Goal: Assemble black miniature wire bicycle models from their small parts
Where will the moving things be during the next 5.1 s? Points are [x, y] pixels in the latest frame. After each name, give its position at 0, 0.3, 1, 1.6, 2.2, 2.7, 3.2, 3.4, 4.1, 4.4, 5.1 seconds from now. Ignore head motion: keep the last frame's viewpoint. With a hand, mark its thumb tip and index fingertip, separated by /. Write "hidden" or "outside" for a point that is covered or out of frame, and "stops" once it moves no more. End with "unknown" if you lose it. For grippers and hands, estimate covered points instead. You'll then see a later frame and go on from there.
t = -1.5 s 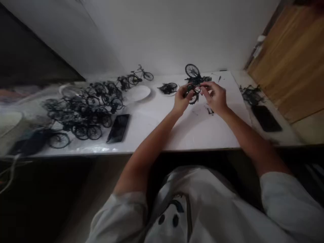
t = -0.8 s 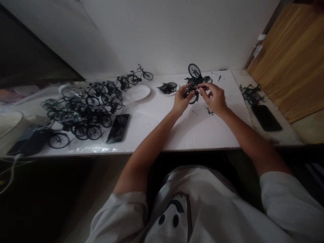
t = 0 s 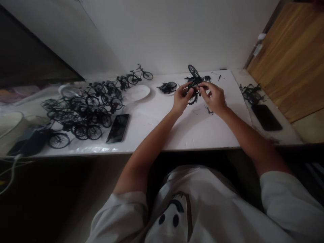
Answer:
left hand: [193, 89]/[192, 83] [189, 83]/[192, 83] [192, 85]/[197, 85] [193, 86]/[198, 84] [193, 85]/[195, 83] [190, 87]/[190, 81] stops
right hand: [200, 88]/[197, 86] [199, 88]/[197, 86] [209, 83]/[204, 78] [208, 84]/[204, 79] [200, 88]/[199, 86] [198, 91]/[195, 87] [198, 91]/[197, 91] [198, 90]/[200, 94] [199, 90]/[199, 90] [197, 90]/[197, 95] [196, 88]/[196, 93]

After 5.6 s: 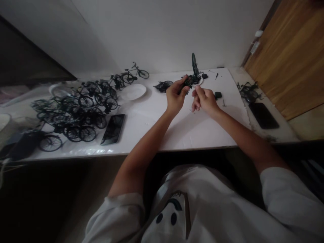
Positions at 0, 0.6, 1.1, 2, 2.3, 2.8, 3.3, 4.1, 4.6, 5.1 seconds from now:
small thin screwdriver: [199, 88] [212, 73] [207, 82] [202, 88] [202, 88] [202, 88] [203, 88] stops
left hand: [188, 87]/[188, 77] [183, 82]/[189, 79] [179, 78]/[184, 72] [180, 76]/[186, 73] [179, 75]/[186, 72] [182, 77]/[188, 74] [184, 79]/[189, 79] [181, 75]/[188, 75] [183, 77]/[189, 77] [185, 79]/[190, 81]
right hand: [195, 81]/[193, 96] [218, 74]/[207, 81] [202, 78]/[204, 87] [194, 85]/[203, 93] [194, 84]/[203, 93] [194, 84]/[204, 93] [195, 85]/[204, 93] stops

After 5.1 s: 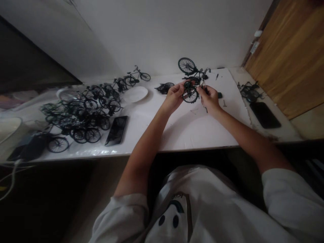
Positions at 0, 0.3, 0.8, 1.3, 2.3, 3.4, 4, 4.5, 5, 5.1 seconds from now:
black miniature bicycle model: [192, 79] [192, 79] [192, 79] [197, 78] [195, 79] [195, 79] [193, 80] [186, 78] [181, 76] [181, 76]
small thin screwdriver: [206, 90] [205, 90] [206, 90] [211, 85] hidden hidden hidden hidden hidden hidden
left hand: [185, 80]/[190, 82] [186, 80]/[191, 83] [184, 80]/[191, 82] [189, 85]/[189, 80] [195, 90]/[194, 86] [195, 90]/[194, 85] [197, 93]/[196, 95] [192, 88]/[191, 91] [188, 85]/[187, 88] [189, 85]/[187, 88]
right hand: [197, 86]/[203, 93] [197, 86]/[203, 94] [197, 86]/[203, 94] [205, 80]/[206, 88] [205, 79]/[203, 84] [205, 78]/[203, 84] [203, 81]/[201, 86] [204, 78]/[201, 88] [196, 111]/[198, 108] [197, 111]/[198, 109]

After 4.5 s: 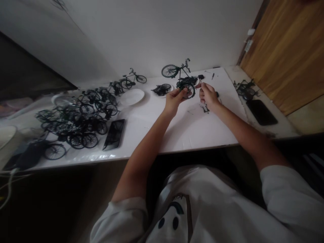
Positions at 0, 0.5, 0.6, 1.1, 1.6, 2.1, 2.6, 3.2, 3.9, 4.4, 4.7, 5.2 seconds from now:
black miniature bicycle model: [181, 78] [176, 77] [176, 77] [175, 77] [181, 79] stops
small thin screwdriver: hidden hidden hidden [198, 101] [197, 99] [196, 98] [196, 97] [196, 95] [200, 94] [202, 93] stops
right hand: [199, 78]/[197, 88] [194, 111]/[195, 108] [195, 111]/[196, 109] [189, 104]/[192, 103] [187, 100]/[191, 103] [187, 99]/[192, 102] [186, 98]/[192, 101] [187, 94]/[192, 98] [189, 88]/[198, 96] [187, 93]/[193, 96] [187, 93]/[193, 94] [187, 90]/[197, 94]

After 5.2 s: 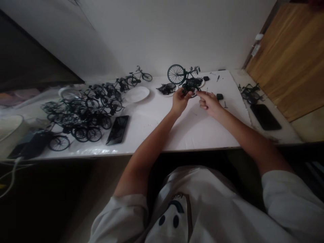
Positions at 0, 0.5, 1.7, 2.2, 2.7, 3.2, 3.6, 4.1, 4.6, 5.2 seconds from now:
right hand: [193, 91]/[202, 95] [193, 90]/[201, 95] [193, 91]/[200, 95] [193, 91]/[200, 94] [194, 91]/[200, 94] [195, 91]/[201, 94] [196, 90]/[204, 92] [195, 89]/[203, 89] [196, 88]/[202, 89] [195, 89]/[200, 88]

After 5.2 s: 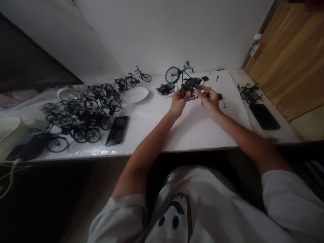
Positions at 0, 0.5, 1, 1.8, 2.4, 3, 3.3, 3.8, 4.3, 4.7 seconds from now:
small thin screwdriver: [209, 91] [208, 91] [208, 92] [207, 91] [207, 93] [207, 92] [208, 92] [207, 93] [214, 87] [207, 95]
left hand: [193, 91]/[190, 91] [193, 91]/[189, 93] [193, 91]/[187, 92] [191, 90]/[187, 92] [193, 88]/[189, 93] [193, 90]/[191, 93] [194, 90]/[192, 94] [196, 90]/[196, 95] [193, 88]/[192, 93] [194, 89]/[193, 93]
right hand: [194, 89]/[199, 88] [194, 89]/[199, 89] [193, 91]/[198, 89] [198, 90]/[199, 90] [198, 86]/[199, 90] [197, 87]/[200, 90] [198, 85]/[202, 90] [198, 86]/[204, 93] [208, 77]/[207, 85] [199, 90]/[199, 99]

